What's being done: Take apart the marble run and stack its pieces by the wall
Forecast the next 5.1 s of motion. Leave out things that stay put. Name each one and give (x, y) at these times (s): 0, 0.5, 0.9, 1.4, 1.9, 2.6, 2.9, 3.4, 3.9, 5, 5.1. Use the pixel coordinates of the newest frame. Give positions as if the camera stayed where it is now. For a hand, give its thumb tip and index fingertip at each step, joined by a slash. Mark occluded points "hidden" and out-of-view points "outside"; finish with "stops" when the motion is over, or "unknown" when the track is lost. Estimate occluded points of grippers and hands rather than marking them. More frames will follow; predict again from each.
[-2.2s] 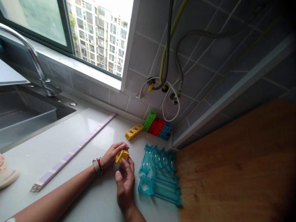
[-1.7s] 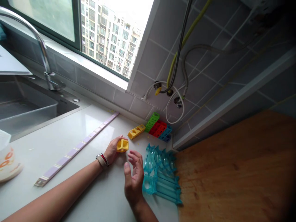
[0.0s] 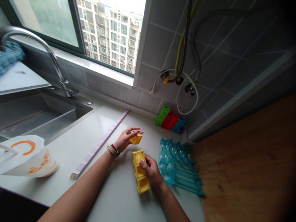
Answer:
yellow cube block: (136, 139) (137, 144) (140, 146) (144, 142) (146, 143) (146, 144) (147, 143) (150, 141) (133, 129) (137, 128) (138, 130)
yellow cube block: (139, 157) (140, 157) (140, 157) (144, 154) (144, 154) (144, 154) (144, 155) (147, 151) (136, 136) (140, 137) (141, 139)
yellow cube block: (141, 170) (141, 170) (142, 170) (145, 167) (144, 167) (144, 167) (143, 168) (144, 163) (139, 144) (143, 147) (143, 150)
yellow cube block: (143, 184) (142, 184) (143, 185) (146, 182) (144, 183) (143, 182) (142, 184) (141, 177) (143, 153) (147, 158) (146, 161)
left hand: (138, 132)/(140, 129) (144, 144)/(146, 137) (147, 138)/(148, 136) (140, 129)/(147, 134) (145, 138)/(151, 139) (147, 138)/(152, 139) (148, 138)/(152, 140) (148, 140)/(155, 149) (132, 129)/(138, 131) (137, 131)/(143, 130) (139, 133)/(146, 132)
right hand: (140, 161)/(136, 159) (141, 160)/(140, 153) (141, 161)/(141, 153) (147, 157)/(145, 149) (149, 156)/(143, 153) (149, 156)/(143, 154) (147, 157)/(141, 155) (152, 154)/(146, 151) (152, 154)/(146, 151) (145, 159)/(144, 154) (147, 158)/(145, 152)

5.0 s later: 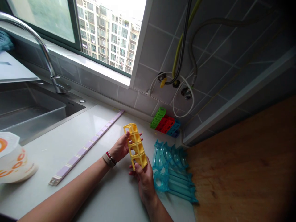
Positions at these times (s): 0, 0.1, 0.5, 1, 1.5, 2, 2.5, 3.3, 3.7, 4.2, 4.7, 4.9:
yellow cube block: (131, 129) (132, 131) (135, 134) (136, 135) (126, 127) (130, 130) (132, 131) (133, 132) (137, 134) (140, 137) (142, 143) (141, 142)
yellow cube block: (134, 139) (135, 141) (135, 145) (135, 146) (129, 135) (132, 139) (133, 142) (132, 143) (133, 145) (133, 145) (133, 149) (133, 148)
yellow cube block: (136, 150) (136, 152) (134, 157) (133, 159) (137, 159) (138, 158) (139, 159) (141, 157) (140, 157) (137, 158) stops
yellow cube block: (139, 162) (138, 165) (132, 171) (132, 173) (135, 173) (138, 172) (141, 173) (141, 171) (142, 170) (140, 171) (139, 172) (141, 170)
left hand: (131, 132)/(137, 132) (132, 134)/(140, 134) (133, 137)/(141, 140) (134, 138)/(142, 140) (123, 127)/(133, 130) (130, 131)/(137, 132) (132, 134)/(138, 136) (133, 136)/(139, 136) (138, 142)/(140, 139) (136, 138)/(142, 139) (140, 145)/(143, 143) (140, 142)/(143, 144)
right hand: (137, 163)/(137, 157) (139, 162)/(138, 155) (141, 159)/(136, 159) (141, 160)/(136, 161) (145, 159)/(141, 161) (147, 159)/(143, 161) (148, 158)/(144, 160) (150, 158)/(146, 158) (148, 158)/(146, 160) (146, 158)/(143, 160) (145, 158)/(143, 160) (148, 158)/(144, 159)

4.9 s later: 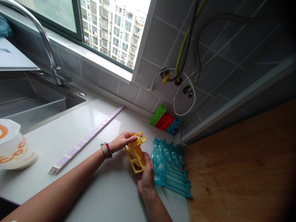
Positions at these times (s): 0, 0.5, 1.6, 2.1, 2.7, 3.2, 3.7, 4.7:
yellow cube block: (141, 138) (136, 130) (138, 134) (137, 128) (136, 129) (135, 128) (128, 122) (128, 121)
yellow cube block: (132, 143) (130, 140) (131, 142) (131, 137) (130, 138) (130, 138) (126, 133) (126, 132)
yellow cube block: (136, 154) (136, 149) (139, 150) (139, 143) (138, 144) (138, 143) (135, 135) (135, 133)
yellow cube block: (139, 165) (142, 159) (147, 157) (148, 149) (147, 150) (149, 151) (145, 149) (142, 153)
left hand: (139, 137)/(142, 139) (134, 128)/(138, 135) (138, 143)/(140, 136) (138, 138)/(139, 134) (138, 138)/(139, 135) (133, 136)/(139, 134) (127, 126)/(135, 124) (127, 124)/(133, 122)
right hand: (147, 153)/(143, 154) (146, 156)/(145, 149) (145, 157)/(148, 148) (145, 155)/(148, 148) (145, 155)/(147, 150) (150, 157)/(148, 150) (145, 155)/(147, 149) (150, 153)/(144, 150)

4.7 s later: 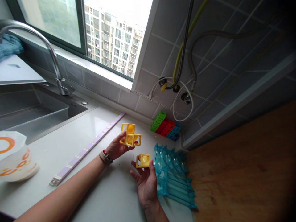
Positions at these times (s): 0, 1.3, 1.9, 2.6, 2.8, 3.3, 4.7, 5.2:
yellow cube block: (129, 129) (129, 132) (92, 179) (111, 182) (110, 179) (108, 173) (136, 160) (132, 159)
yellow cube block: (127, 139) (127, 141) (83, 199) (106, 199) (105, 197) (103, 191) (130, 172) (126, 170)
yellow cube block: (136, 140) (135, 142) (99, 200) (120, 200) (119, 198) (119, 189) (139, 179) (133, 178)
yellow cube block: (143, 161) (144, 163) (143, 170) (127, 184) (125, 180) (122, 171) (145, 167) (141, 166)
left hand: (128, 132)/(134, 129) (131, 135)/(132, 133) (100, 189)/(97, 174) (122, 198)/(116, 172) (120, 196)/(114, 170) (100, 167)/(115, 163) (130, 152)/(136, 151) (137, 163)/(137, 151)
right hand: (151, 160)/(145, 158) (144, 163)/(143, 161) (151, 162)/(144, 162) (123, 192)/(127, 168) (123, 190)/(126, 166) (127, 179)/(126, 160) (152, 165)/(148, 161) (139, 165)/(143, 156)

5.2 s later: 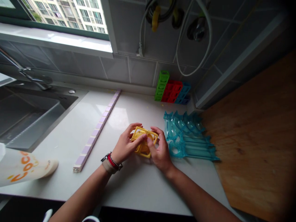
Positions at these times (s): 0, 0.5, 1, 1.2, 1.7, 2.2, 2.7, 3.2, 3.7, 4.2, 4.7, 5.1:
yellow cube block: (140, 134) (138, 136) (139, 135) (138, 135) (135, 136) (130, 137) (130, 138) (130, 138) (129, 138) (130, 139) (128, 135) (126, 137)
yellow cube block: (137, 146) (133, 146) (134, 146) (134, 146) (132, 146) (126, 149) (126, 148) (126, 149) (125, 149) (125, 149) (126, 147) (128, 146)
yellow cube block: (147, 150) (143, 151) (143, 151) (143, 151) (141, 150) (136, 152) (136, 152) (136, 153) (136, 153) (136, 153) (138, 148) (139, 145)
yellow cube block: (151, 138) (148, 141) (147, 140) (147, 140) (145, 139) (140, 141) (139, 141) (140, 142) (139, 141) (140, 141) (140, 136) (139, 135)
left hand: (146, 137)/(143, 125) (135, 134)/(138, 128) (136, 144)/(138, 137) (136, 143)/(139, 136) (132, 139)/(134, 129) (122, 137)/(130, 126) (118, 136)/(130, 125) (118, 134)/(129, 126) (117, 134)/(130, 127) (117, 134)/(131, 128) (129, 137)/(125, 124) (136, 147)/(129, 124)
right hand: (149, 138)/(151, 129) (146, 141)/(143, 136) (142, 144)/(140, 136) (142, 144)/(140, 136) (147, 140)/(143, 131) (132, 166)/(138, 132) (132, 167)/(137, 132) (132, 168)/(135, 136) (132, 168)/(134, 136) (132, 168)/(134, 136) (136, 155)/(144, 127) (142, 146)/(144, 128)

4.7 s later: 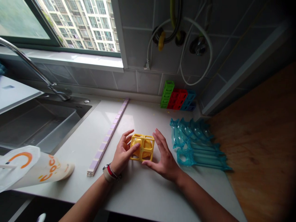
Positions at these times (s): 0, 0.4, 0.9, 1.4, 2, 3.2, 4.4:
yellow cube block: (137, 141) (136, 143) (138, 146) (138, 141) (143, 139) (142, 141) (142, 97)
yellow cube block: (136, 153) (137, 152) (138, 150) (138, 149) (147, 147) (149, 152) (142, 103)
yellow cube block: (147, 155) (148, 151) (149, 151) (150, 151) (156, 144) (157, 145) (147, 104)
yellow cube block: (148, 143) (148, 142) (150, 144) (150, 144) (152, 134) (150, 133) (148, 98)
left hand: (139, 144)/(134, 131) (146, 153)/(138, 131) (146, 156)/(140, 133) (129, 144)/(130, 128) (131, 139)/(137, 136) (131, 135)/(135, 138) (151, 159)/(151, 153)
right hand: (145, 162)/(153, 134) (151, 152)/(153, 135) (150, 154)/(150, 138) (148, 155)/(152, 139) (151, 148)/(159, 137) (157, 148)/(152, 138) (148, 116)/(146, 107)

